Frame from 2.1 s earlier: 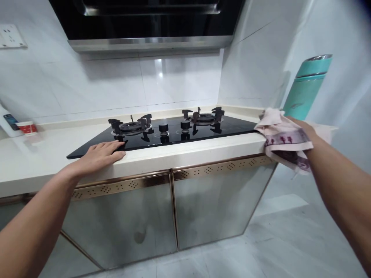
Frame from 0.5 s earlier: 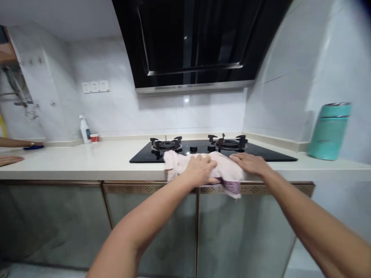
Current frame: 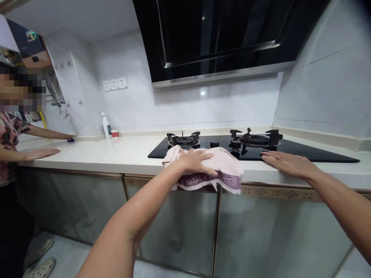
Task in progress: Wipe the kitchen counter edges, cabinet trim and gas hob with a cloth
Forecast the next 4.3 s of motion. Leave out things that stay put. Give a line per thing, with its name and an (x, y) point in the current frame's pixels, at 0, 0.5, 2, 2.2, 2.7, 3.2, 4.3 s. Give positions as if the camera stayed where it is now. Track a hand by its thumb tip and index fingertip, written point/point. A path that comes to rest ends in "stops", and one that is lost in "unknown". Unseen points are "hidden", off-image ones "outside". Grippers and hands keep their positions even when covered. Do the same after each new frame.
pale pink cloth with purple band: (204, 168) (135, 164) (151, 169) (129, 171) (123, 174) hidden (197, 169)
left hand: (216, 176)/(212, 155) (148, 155)/(143, 153) (157, 173)/(153, 160) (137, 169)/(134, 159) (132, 154)/(123, 157) unknown

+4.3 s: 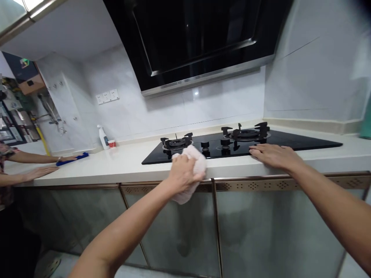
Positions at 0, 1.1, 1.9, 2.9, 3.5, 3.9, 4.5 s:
pale pink cloth with purple band: (189, 171) (112, 183) (174, 200) hidden (251, 209) (236, 194) (240, 172)
left hand: (204, 174)/(194, 163) (114, 181)/(109, 178) (181, 200)/(179, 187) unknown
right hand: (251, 149)/(249, 148) (257, 150)/(252, 150) (256, 151)/(253, 149) (254, 149)/(250, 148) (254, 149)/(249, 147) (254, 149)/(248, 148) (206, 174)/(209, 150)

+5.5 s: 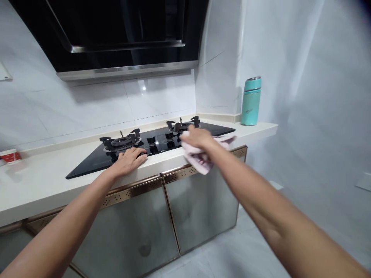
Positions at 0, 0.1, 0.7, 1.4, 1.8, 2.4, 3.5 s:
pale pink cloth with purple band: (202, 151) (187, 156) (150, 191) (231, 164) (226, 166) hidden (174, 220)
right hand: (180, 136)/(189, 133) (165, 141)/(174, 138) (140, 199)/(133, 197) (225, 161)/(229, 151) (219, 161)/(231, 151) unknown

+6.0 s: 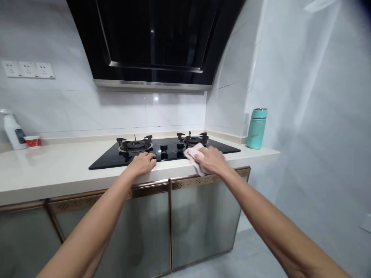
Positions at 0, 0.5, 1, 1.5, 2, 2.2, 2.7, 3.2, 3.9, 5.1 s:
pale pink cloth with purple band: (198, 158) (194, 161) (232, 157) (162, 167) (229, 153) (239, 151) (191, 155) (165, 165) (166, 162) (87, 181)
left hand: (155, 160)/(155, 158) (151, 161)/(154, 158) (156, 160)/(156, 159) (150, 157)/(152, 162) (154, 159)/(153, 160) (154, 159)/(153, 160) (155, 157)/(155, 160) (155, 154)/(155, 154) (191, 168)/(182, 159) (116, 168)/(111, 171)
right hand: (196, 155)/(198, 153) (196, 153)/(195, 154) (226, 151)/(228, 149) (157, 162)/(158, 158) (231, 146)/(231, 144) (238, 144)/(241, 143) (184, 149)/(185, 148) (160, 150)/(157, 150) (193, 153)/(191, 154) (193, 156)/(191, 154)

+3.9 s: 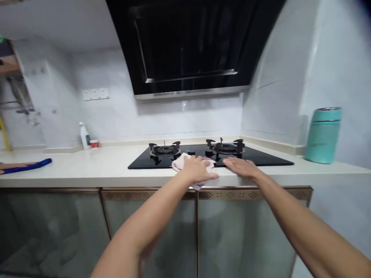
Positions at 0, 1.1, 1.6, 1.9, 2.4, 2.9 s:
pale pink cloth with purple band: (193, 168) (127, 177) (216, 174) (189, 177) (109, 181) (151, 177)
left hand: (220, 177)/(210, 166) (148, 169)/(144, 170) (243, 178)/(236, 168) (211, 179)/(204, 170) (122, 168)/(121, 169) (173, 179)/(165, 171)
right hand: (224, 161)/(221, 161) (223, 163)/(221, 161) (231, 167)/(225, 163) (228, 163)/(223, 162) stops

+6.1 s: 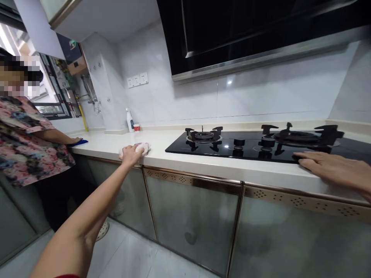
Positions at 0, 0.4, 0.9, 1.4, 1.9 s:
pale pink cloth with purple band: (135, 151) (191, 164) (155, 159) (134, 154) (152, 156)
left hand: (143, 149)/(140, 147) (206, 173)/(198, 159) (158, 170)/(157, 152) (135, 166)/(133, 152) (152, 166)/(150, 156)

